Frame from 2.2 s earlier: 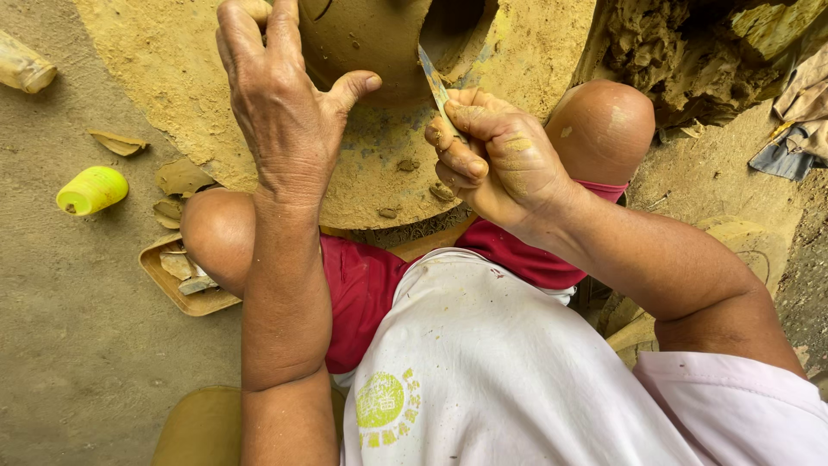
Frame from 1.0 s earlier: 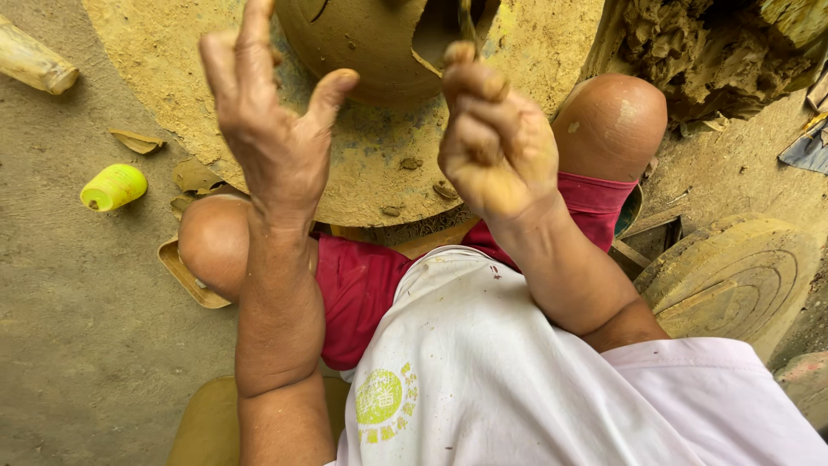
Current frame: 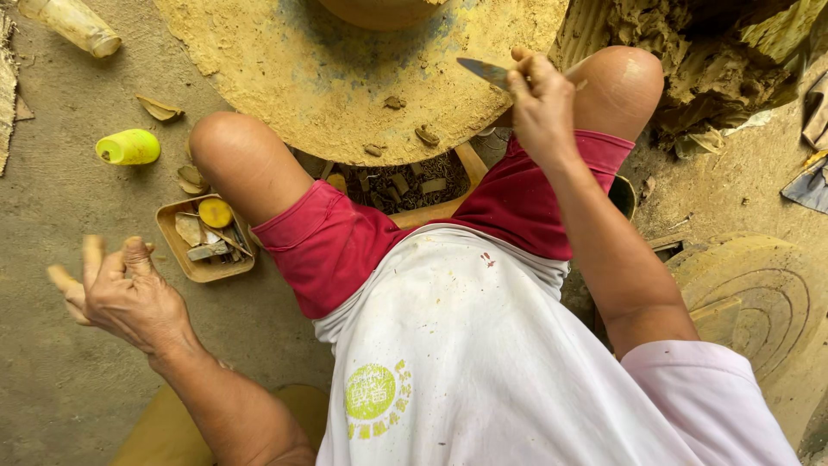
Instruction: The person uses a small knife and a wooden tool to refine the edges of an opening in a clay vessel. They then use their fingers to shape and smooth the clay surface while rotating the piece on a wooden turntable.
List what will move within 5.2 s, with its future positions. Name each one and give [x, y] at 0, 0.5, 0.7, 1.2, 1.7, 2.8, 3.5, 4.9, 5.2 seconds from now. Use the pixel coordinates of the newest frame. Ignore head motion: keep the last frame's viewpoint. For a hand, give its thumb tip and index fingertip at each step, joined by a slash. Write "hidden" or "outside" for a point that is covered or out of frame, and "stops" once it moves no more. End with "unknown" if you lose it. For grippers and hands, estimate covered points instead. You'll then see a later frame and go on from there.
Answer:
small metal knife: [492, 74] [464, 103] [456, 41] outside hidden [435, 94] outside hidden hidden
clay vessel with cut opening: [378, 12] outside outside outside outside outside outside outside outside
round clay-covered turntable: [362, 67] [362, 56] [368, 51] [368, 49] [370, 48] [372, 53] [375, 54] [369, 42] [382, 48]
left hand: [130, 231]/[133, 243] [403, 153]/[344, 90] [405, 145]/[346, 77] [354, 123]/[308, 64] [358, 129]/[313, 70] [375, 130]/[365, 116] [383, 144]/[350, 90] [422, 149]/[411, 141] [417, 162]/[394, 150]
right hand: [516, 72]/[509, 75] [486, 90]/[487, 81] [482, 31]/[472, 37] outside outside [470, 70]/[468, 78] [447, 2]/outside [454, 138]/[453, 137] [541, 103]/[535, 114]

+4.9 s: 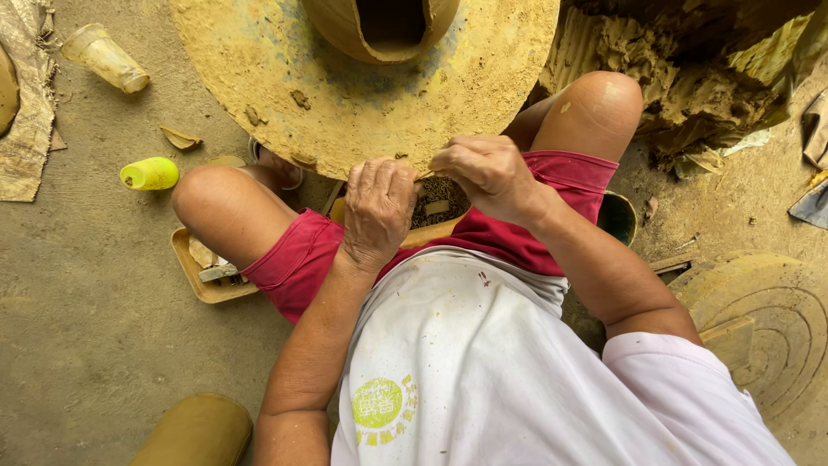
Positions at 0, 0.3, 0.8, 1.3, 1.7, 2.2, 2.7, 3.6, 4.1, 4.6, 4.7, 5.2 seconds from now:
clay vessel with cut opening: [380, 26] [394, 28] [397, 20] stops
round clay-covered turntable: [366, 85] [377, 91] [385, 87] stops
left hand: [417, 178]/[406, 171] [410, 189]/[390, 179] [396, 162]/[394, 167] [398, 161]/[397, 165] stops
right hand: [444, 167]/[442, 166] [521, 133]/[515, 144] [473, 48]/[452, 27] outside outside outside outside [430, 9]/outside [425, 7]/outside [416, 13]/outside [414, 14]/outside [402, 26]/outside

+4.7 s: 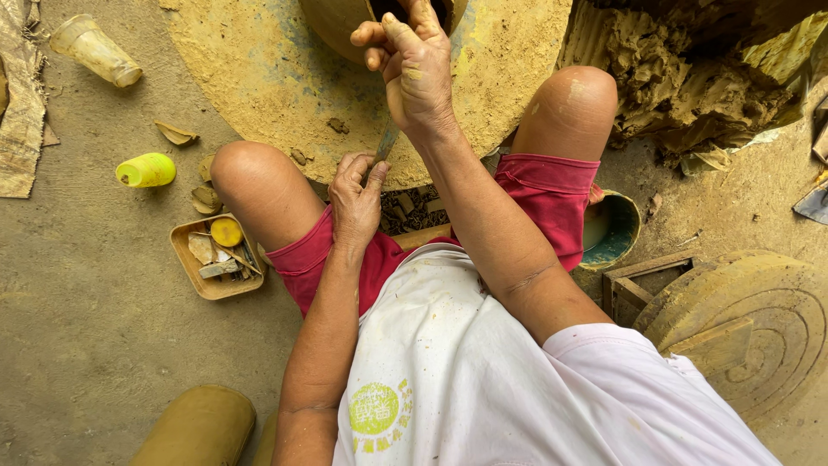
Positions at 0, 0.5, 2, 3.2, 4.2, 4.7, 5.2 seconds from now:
small metal knife: [386, 144] [386, 143] [374, 155] [375, 124] [364, 128] stops
small scrap of clay: hidden hidden hidden [393, 134] [373, 145] stops
left hand: [387, 165]/[383, 168] [388, 165]/[383, 169] [372, 170]/[376, 172] [389, 145]/[388, 134] [365, 138]/[370, 142] stops
right hand: [391, 17]/outside [379, 28]/outside [395, 38]/[390, 35] [401, 151]/[394, 127] unknown

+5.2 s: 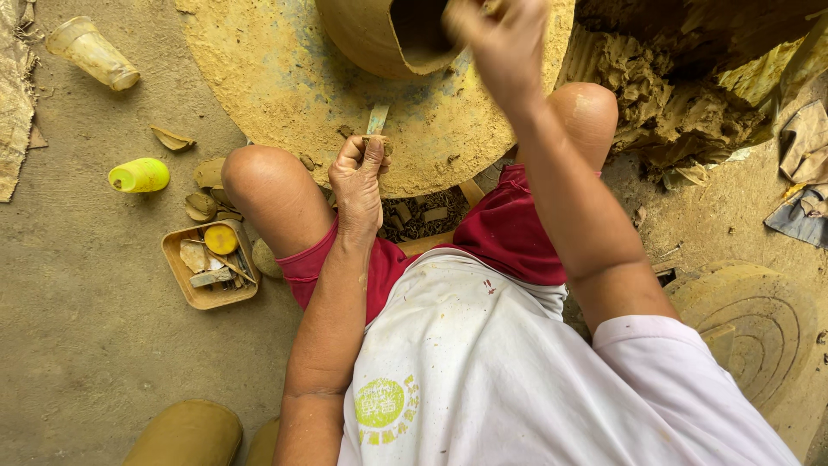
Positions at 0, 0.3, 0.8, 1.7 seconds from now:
small metal knife: [375, 126] [383, 126] [393, 122] [375, 124]
left hand: [379, 141]/[385, 145] [378, 142]/[387, 149] [399, 146]/[403, 146] [388, 140]/[392, 145]
right hand: [422, 55]/[420, 47] [393, 163]/[393, 145] [412, 146]/[410, 139] unknown

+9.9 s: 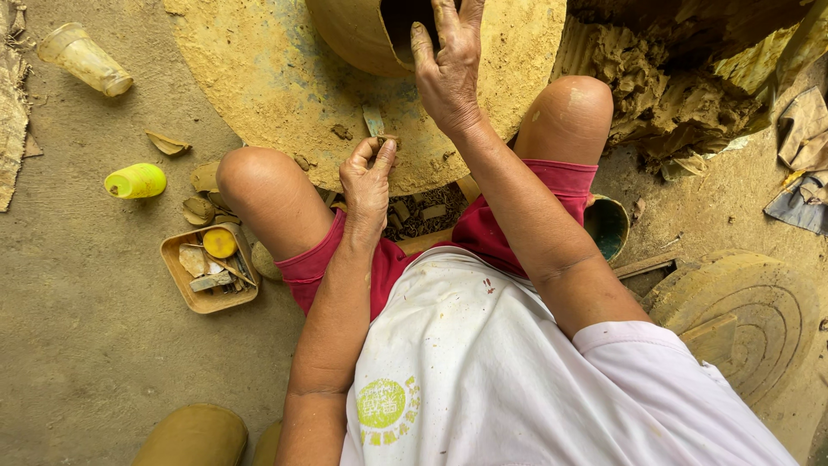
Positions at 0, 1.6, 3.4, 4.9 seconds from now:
right hand: [416, 26]/outside [458, 9]/outside outside [465, 16]/outside

